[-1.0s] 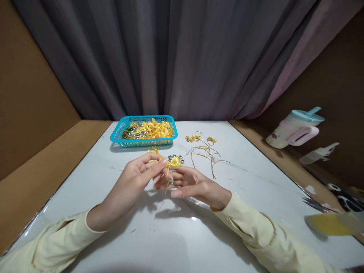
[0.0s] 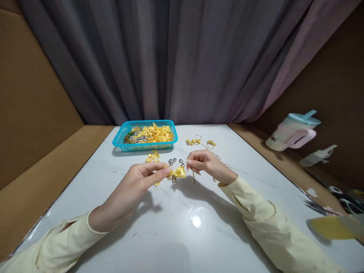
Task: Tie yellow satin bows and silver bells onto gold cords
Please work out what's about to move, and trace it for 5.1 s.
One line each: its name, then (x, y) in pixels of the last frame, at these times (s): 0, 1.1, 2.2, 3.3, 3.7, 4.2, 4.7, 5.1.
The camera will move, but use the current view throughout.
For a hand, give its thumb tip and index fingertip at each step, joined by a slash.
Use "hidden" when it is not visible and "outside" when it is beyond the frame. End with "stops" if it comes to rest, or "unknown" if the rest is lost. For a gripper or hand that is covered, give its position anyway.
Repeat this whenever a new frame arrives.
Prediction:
yellow satin bow: (177, 174) (171, 168) (172, 169) (170, 185) (156, 169) (171, 225) (171, 207) (177, 203)
silver bell: (173, 179) (172, 174) (171, 175) (167, 190) (157, 173) (168, 222) (167, 209) (173, 205)
needle with thin thread: (186, 164) hidden hidden (186, 173) (188, 167) (188, 180) (189, 197) (183, 207)
left hand: (172, 167)/(177, 171) (168, 163)/(169, 170) (166, 166)/(167, 173) (172, 177)/(170, 187) (159, 160)/(158, 170) (175, 211)/(175, 221) (173, 195)/(171, 201) (183, 205)/(184, 197)
right hand: (185, 161)/(189, 170) (183, 164)/(177, 168) (173, 176)/(192, 179) (186, 170)/(190, 178) (194, 165)/(193, 166) (220, 153)/(212, 143) (202, 166)/(196, 158) (180, 202)/(172, 207)

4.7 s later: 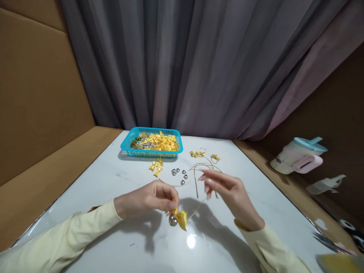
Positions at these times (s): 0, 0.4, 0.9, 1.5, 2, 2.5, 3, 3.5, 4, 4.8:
yellow satin bow: (180, 218) (183, 215) (183, 209) (178, 208) (171, 199) (179, 211) stops
silver bell: (173, 220) (177, 217) (181, 218) (175, 212) (177, 211) (178, 210) (180, 210) (180, 210) hidden hidden
gold cord: (173, 186) (173, 186) (173, 186) (166, 183) (179, 174) (175, 182) (174, 191) (171, 187) (174, 207) (180, 215)
needle with thin thread: (193, 211) (186, 221) (177, 233) hidden hidden hidden hidden hidden hidden hidden
left hand: (179, 207)/(176, 213) (186, 218)/(187, 210) (184, 208)/(177, 223) (179, 203)/(174, 217) (175, 196)/(179, 203) (174, 195)/(182, 185) (171, 187)/(173, 193) (165, 181)/(165, 186) (171, 197)/(172, 204) (178, 220)/(175, 225)
right hand: (208, 181)/(202, 172) (184, 214)/(176, 219) (181, 218)/(185, 219) (179, 188)/(175, 188) (181, 177)/(176, 178) (179, 186)/(177, 196) (181, 190)/(177, 196) (184, 187)/(178, 186) (179, 196)/(181, 206) (182, 219)/(185, 225)

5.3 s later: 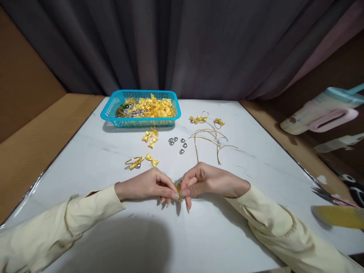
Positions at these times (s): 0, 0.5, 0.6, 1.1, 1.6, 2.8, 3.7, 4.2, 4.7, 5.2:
yellow satin bow: (179, 190) (181, 190) (180, 190) (179, 192) (180, 188) (180, 190) (180, 189) (180, 192) (181, 192) (187, 192)
gold cord: (180, 197) (181, 197) (180, 196) hidden hidden hidden hidden hidden hidden (189, 180)
left hand: (179, 198)/(176, 203) (179, 194)/(178, 200) (179, 194)/(178, 199) (181, 190)/(178, 197) (181, 195)/(179, 204) (181, 200)/(179, 207) (179, 197)/(178, 204) (181, 189)/(178, 197) (181, 187)/(179, 197) (191, 168)/(192, 173)
right hand: (181, 195)/(184, 200) (182, 198)/(184, 203) (183, 197)/(184, 203) (179, 197)/(183, 206) (180, 194)/(186, 204) (183, 197)/(183, 205) (185, 196)/(185, 203) (184, 189)/(185, 197) (189, 183)/(182, 191) (219, 182)/(213, 191)

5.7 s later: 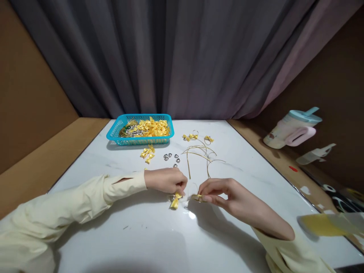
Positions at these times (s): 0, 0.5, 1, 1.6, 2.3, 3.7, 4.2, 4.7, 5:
yellow satin bow: (176, 200) (182, 173) (183, 173) (186, 173) (185, 174) (186, 171) (187, 171) (186, 170) (185, 166)
left hand: (183, 194)/(179, 193) (175, 166)/(176, 168) (183, 166)/(179, 173) (184, 173)/(183, 180) (184, 176)/(186, 180) (186, 173)/(189, 178) (186, 173)/(189, 178) (186, 172)/(188, 176) (184, 168)/(185, 174)
right hand: (203, 197)/(200, 205) (188, 178)/(188, 184) (188, 175)/(187, 183) (199, 178)/(190, 184) (200, 182)/(193, 185) (195, 172)/(191, 177) (199, 173)/(195, 178) (197, 170)/(194, 177) (197, 168)/(195, 170)

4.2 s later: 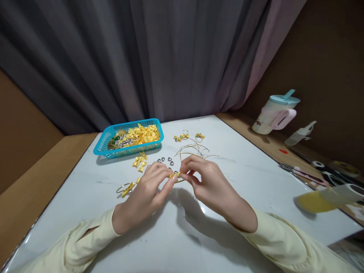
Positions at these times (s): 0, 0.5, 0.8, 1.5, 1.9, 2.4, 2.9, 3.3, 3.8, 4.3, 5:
yellow satin bow: (175, 175) (175, 175) (172, 171) (173, 169) (171, 169) (166, 166) (166, 170) (166, 170) (155, 157) (150, 149) (166, 171)
needle with thin thread: hidden hidden hidden hidden hidden (189, 161) (196, 151) (230, 147) hidden hidden (180, 172)
left hand: (175, 178)/(178, 182) (174, 177)/(177, 180) (171, 174)/(174, 179) (170, 174)/(172, 179) (169, 173)/(169, 181) (163, 168)/(163, 177) (163, 172)/(163, 183) (163, 172)/(161, 182) (152, 162)/(153, 167) (148, 157)/(150, 161) (161, 171)/(162, 180)
right hand: (188, 175)/(184, 182) (185, 173)/(183, 181) (184, 171)/(182, 173) (176, 174)/(171, 178) (175, 174)/(179, 179) (188, 163)/(193, 174) (213, 142)/(208, 135) (241, 137)/(240, 125) (227, 174)/(222, 160) (219, 168)/(215, 162) (199, 168)/(184, 169)

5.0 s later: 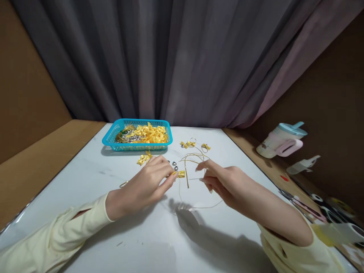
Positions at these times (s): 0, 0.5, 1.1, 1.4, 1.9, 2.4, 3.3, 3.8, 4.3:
yellow satin bow: (180, 174) (185, 182) (187, 186) (188, 187) (184, 180) (181, 179) (178, 167) (179, 166) (175, 161)
silver bell: hidden hidden hidden (184, 183) (182, 179) (180, 174) hidden hidden (171, 159)
needle with thin thread: (193, 179) (194, 178) (191, 182) (186, 193) (185, 189) (184, 186) (177, 183) (179, 188) (179, 183)
left hand: (176, 174)/(174, 183) (179, 184)/(180, 189) (181, 187)/(182, 191) (181, 189)/(183, 194) (181, 183)/(185, 184) (178, 181)/(181, 184) (172, 171)/(176, 176) (172, 169)/(176, 175) (170, 164)/(172, 169)
right hand: (213, 178)/(198, 177) (208, 175)/(199, 183) (208, 182)/(199, 189) (195, 176)/(196, 184) (187, 171)/(186, 177) (194, 180)/(182, 163) (180, 179)/(173, 187) (178, 180)/(179, 188) (197, 191)/(186, 194)

